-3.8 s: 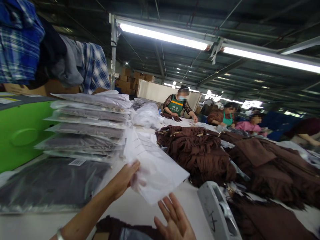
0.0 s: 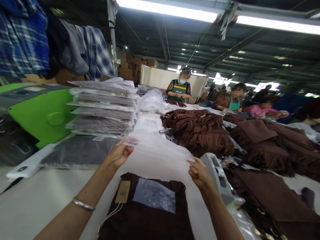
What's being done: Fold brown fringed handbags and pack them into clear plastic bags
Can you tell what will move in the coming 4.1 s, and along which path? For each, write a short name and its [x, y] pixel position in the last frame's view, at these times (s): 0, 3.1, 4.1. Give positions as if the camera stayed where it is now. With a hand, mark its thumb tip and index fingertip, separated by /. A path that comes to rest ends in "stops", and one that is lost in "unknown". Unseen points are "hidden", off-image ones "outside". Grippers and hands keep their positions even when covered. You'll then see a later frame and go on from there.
clear plastic bag: [158, 155] [148, 176] [144, 173]
brown fringed handbag: [150, 210] [151, 184] [148, 181]
left hand: [134, 140]/[134, 138] [118, 193]/[117, 197] [111, 200]/[113, 207]
right hand: [189, 159]/[193, 160] outside/[135, 231] [132, 201]/[122, 192]

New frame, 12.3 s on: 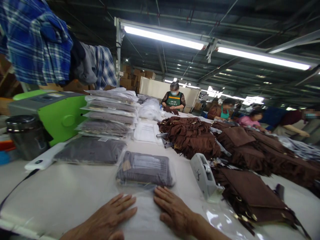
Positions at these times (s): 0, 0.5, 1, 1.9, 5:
clear plastic bag: [145, 185] [144, 188] [143, 196] [140, 195] [144, 178]
left hand: [124, 236]/[138, 210] [91, 223]/[100, 214] [93, 232]/[87, 236] [74, 233]/[96, 207] [139, 198]/[141, 183]
right hand: [164, 220]/[155, 199] [188, 237]/[178, 214] [196, 222]/[185, 211] [187, 216]/[179, 206] [217, 170]/[217, 178]

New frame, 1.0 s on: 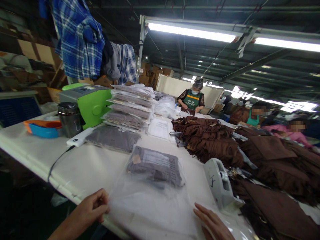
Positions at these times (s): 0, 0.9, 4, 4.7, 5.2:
clear plastic bag: [153, 187] [150, 185] [155, 170] stops
piece of clear tape: hidden hidden hidden [243, 203] [239, 217]
left hand: [110, 205]/[105, 206] [96, 201]/[114, 185] [148, 188]/[152, 175] [147, 188]/[153, 175] [150, 188]/[154, 175]
right hand: [204, 226]/[193, 212] [195, 218]/[187, 205] [235, 180]/[235, 188] [250, 202]/[253, 213] [238, 215]/[246, 229]

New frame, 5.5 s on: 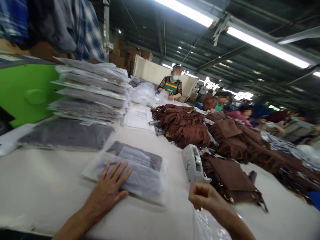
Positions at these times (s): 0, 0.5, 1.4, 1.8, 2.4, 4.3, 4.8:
clear plastic bag: [130, 173] [128, 171] [127, 167] [129, 168] [132, 170] [133, 166] [119, 147]
brown fringed handbag: [131, 171] [129, 169] [130, 165] [131, 167] [132, 168] [134, 164] [119, 145]
piece of clear tape: [191, 200] [146, 169] hidden hidden hidden hidden hidden
piece of clear tape: hidden hidden hidden [205, 170] [205, 194] hidden hidden
left hand: [127, 188]/[131, 170] [129, 194]/[132, 170] [118, 179]/[119, 168] unknown
right hand: [189, 197]/[191, 202] [149, 176]/[149, 170] [206, 166]/[205, 173] [207, 165]/[207, 169] [202, 188]/[206, 194] [117, 198]/[120, 175] unknown

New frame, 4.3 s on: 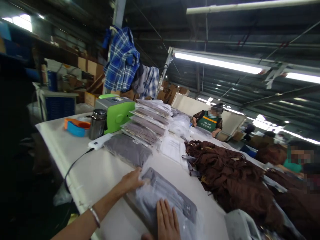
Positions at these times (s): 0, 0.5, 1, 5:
clear plastic bag: [167, 200] [157, 170] [149, 146] [133, 149]
brown fringed handbag: [169, 199] [159, 171] [150, 145] [135, 149]
left hand: [144, 182]/[143, 172] [140, 175]/[141, 172] [111, 171]/[122, 168] [164, 200]/[154, 216]

